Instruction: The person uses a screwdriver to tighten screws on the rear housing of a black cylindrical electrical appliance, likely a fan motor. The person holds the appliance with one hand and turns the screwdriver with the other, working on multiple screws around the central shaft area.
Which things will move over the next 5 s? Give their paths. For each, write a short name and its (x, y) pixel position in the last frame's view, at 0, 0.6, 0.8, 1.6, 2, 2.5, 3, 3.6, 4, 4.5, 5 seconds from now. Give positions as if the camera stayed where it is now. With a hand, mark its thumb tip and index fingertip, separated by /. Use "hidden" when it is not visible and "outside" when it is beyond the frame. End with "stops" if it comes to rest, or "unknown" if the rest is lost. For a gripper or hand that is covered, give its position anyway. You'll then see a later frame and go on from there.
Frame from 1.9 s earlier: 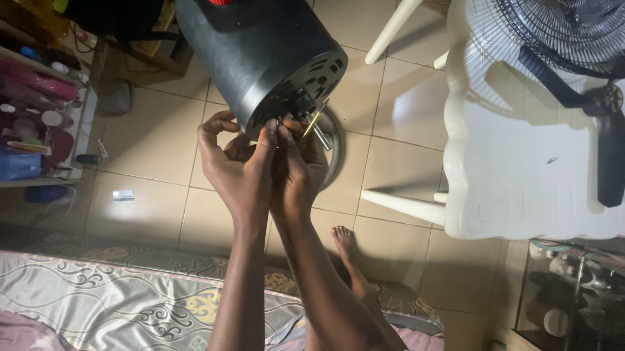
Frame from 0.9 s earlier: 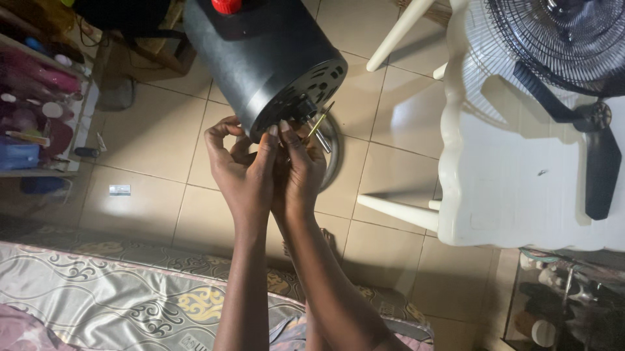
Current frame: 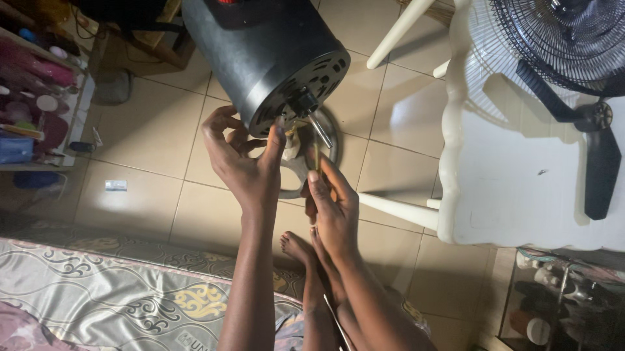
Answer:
yellow screwdriver: (317, 164) (306, 152) (306, 151) (303, 162) (304, 159) (302, 155) (304, 153) (304, 160) (302, 156) (298, 151) (302, 157)
left hand: (281, 121)/(237, 111) (278, 120)/(236, 111) (278, 120)/(237, 112) (278, 125)/(237, 111) (281, 126)/(237, 112) (283, 121)/(236, 110) (280, 122)/(235, 111) (275, 124)/(234, 113) (273, 124)/(235, 110) (271, 123)/(235, 112) (278, 122)/(217, 99)
right hand: (312, 176)/(311, 157) (304, 163)/(306, 148) (306, 162)/(305, 148) (309, 156)/(305, 165) (308, 156)/(305, 159) (307, 153)/(300, 157) (298, 160)/(305, 152) (314, 155)/(308, 155) (308, 157)/(302, 162) (310, 155)/(304, 158) (298, 161)/(305, 165)

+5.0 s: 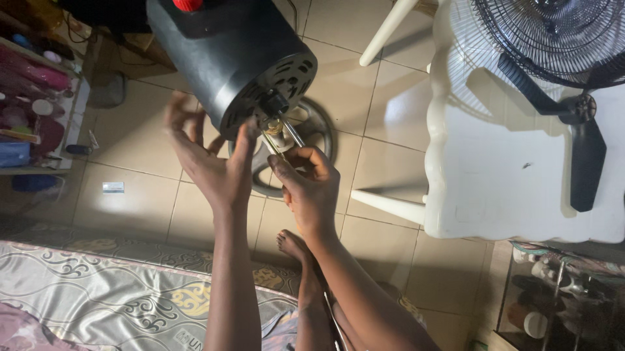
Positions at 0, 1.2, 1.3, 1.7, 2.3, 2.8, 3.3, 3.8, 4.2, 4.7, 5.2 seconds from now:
left hand: (250, 121)/(188, 100) (241, 117)/(184, 86) (240, 116)/(185, 83) (240, 116)/(195, 88) (240, 117)/(197, 96) (239, 118)/(198, 94) (240, 121)/(200, 98) (240, 119)/(201, 95) (245, 119)/(203, 96) (244, 122)/(202, 95) (245, 124)/(203, 101)
right hand: (273, 159)/(282, 163) (268, 160)/(273, 152) (270, 154)/(275, 147) (273, 166)/(277, 152) (272, 154)/(265, 154) (276, 150)/(272, 157) (269, 159)/(272, 158) (271, 156)/(276, 157) (270, 169)/(269, 156) (277, 161)/(274, 150) (276, 160)/(278, 149)

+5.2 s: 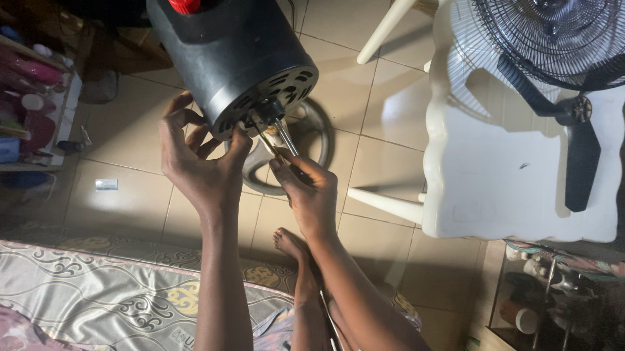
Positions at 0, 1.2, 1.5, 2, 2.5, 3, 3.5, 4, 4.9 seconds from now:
yellow screwdriver: (275, 154) (274, 158) (274, 156) (271, 157) (272, 158) (272, 156) (268, 156) (270, 159) (313, 141)
left hand: (242, 128)/(199, 105) (243, 131)/(202, 110) (244, 131)/(202, 112) (244, 131)/(203, 105) (242, 127)/(200, 100) (243, 131)/(199, 106) (242, 131)/(197, 104) (244, 131)/(201, 105) (252, 122)/(200, 70)
right hand: (273, 165)/(276, 153) (276, 169)/(275, 160) (275, 169)/(274, 159) (273, 168)/(272, 162) (275, 171)/(280, 168) (274, 168)/(275, 159) (279, 164)/(278, 164) (277, 169)/(278, 170) (314, 153)/(315, 135)

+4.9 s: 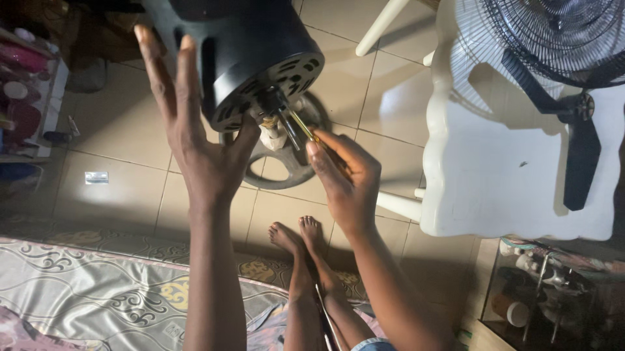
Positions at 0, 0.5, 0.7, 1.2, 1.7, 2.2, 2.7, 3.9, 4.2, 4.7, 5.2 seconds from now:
black cylindrical fan motor housing: (234, 51) (244, 63) (244, 63) (244, 64) (244, 65) (242, 64) (239, 64) (229, 45) (229, 45) (228, 41) (230, 37)
yellow screwdriver: (311, 137) (309, 132) (308, 132) (308, 132) (306, 134) (301, 143) (300, 131) (296, 146) (293, 139) (292, 129) (298, 135)
left hand: (247, 117)/(192, 60) (252, 113)/(217, 36) (260, 115)/(216, 40) (263, 116)/(217, 41) (262, 114)/(218, 42) (262, 114)/(220, 47) (262, 114)/(217, 45) (259, 119)/(214, 50) (255, 120)/(213, 52) (254, 118)/(211, 50) (259, 119)/(215, 51)
right hand: (312, 150)/(314, 131) (306, 142)/(308, 126) (306, 141)/(308, 125) (305, 142)/(309, 126) (305, 144)/(307, 126) (292, 153)/(297, 135) (300, 147)/(304, 135) (285, 155)/(300, 146) (298, 139)/(297, 144) (296, 133)/(299, 148) (297, 140)/(307, 143)

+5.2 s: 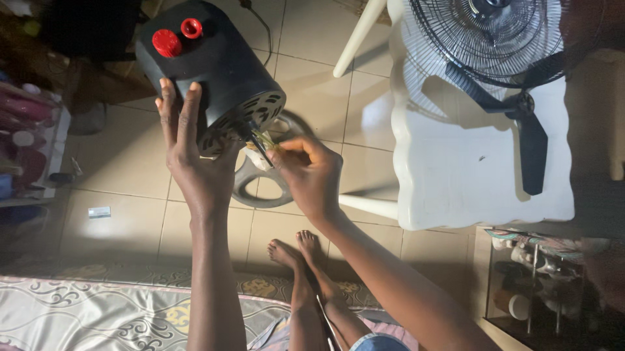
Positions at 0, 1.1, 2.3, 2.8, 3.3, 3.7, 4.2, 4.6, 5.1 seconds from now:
black cylindrical fan motor housing: (209, 74) (214, 82) (221, 91) (223, 87) (228, 85) (245, 80) (242, 69) (230, 74) (224, 74)
yellow screwdriver: (272, 146) hidden (497, 159) (318, 129) (273, 95) (288, 87) (280, 69) (266, 68) (268, 93)
small metal screw: (482, 158) (482, 158) hidden (297, 142) hidden hidden hidden (242, 81) (242, 79)
left hand: (239, 137)/(197, 85) (234, 144)/(190, 104) (216, 127)/(217, 106) (212, 103)/(203, 86) (210, 91)/(218, 83) (228, 85)/(217, 70) (229, 82)/(222, 70) (236, 80)/(219, 71) (234, 83)/(218, 78)
right hand: (271, 151)/(281, 153) (361, 183)/(351, 171) (481, 164)/(483, 163) (311, 147)/(306, 141) (255, 104)/(250, 90) (261, 97)/(263, 82) (258, 82)/(260, 77) (249, 80)/(249, 76) (270, 85)/(254, 80)

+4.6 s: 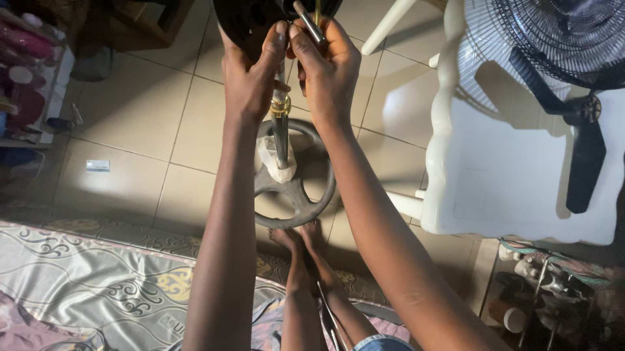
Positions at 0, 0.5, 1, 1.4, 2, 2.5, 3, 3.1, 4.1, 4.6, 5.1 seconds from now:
black cylindrical fan motor housing: (273, 20) (265, 19) (270, 23) (273, 22) (279, 9) (277, 8) (274, 9) (275, 10) (309, 9) (304, 12) (302, 10)
yellow screwdriver: (318, 18) (317, 49) (325, 72) (329, 71) (336, 84) (335, 84) (330, 70) (329, 71) (362, 82) stops
left hand: (280, 28)/(258, 16) (277, 31)/(256, 24) (283, 33)/(253, 14) (287, 40)/(255, 20) (293, 47)/(273, 44) (297, 49)/(279, 54) (297, 52)/(279, 43) (297, 54)/(273, 37) (314, 59)/(257, 7) (318, 55)/(239, 14) (319, 55)/(241, 14)
right hand: (297, 30)/(296, 25) (322, 39)/(303, 30) (318, 78)/(326, 67) (320, 75)/(327, 65) (337, 76)/(334, 74) (333, 76)/(333, 85) (329, 76)/(335, 92) (328, 77)/(336, 93) (349, 89)/(362, 79) (354, 71)/(349, 80) (358, 70)/(353, 78)

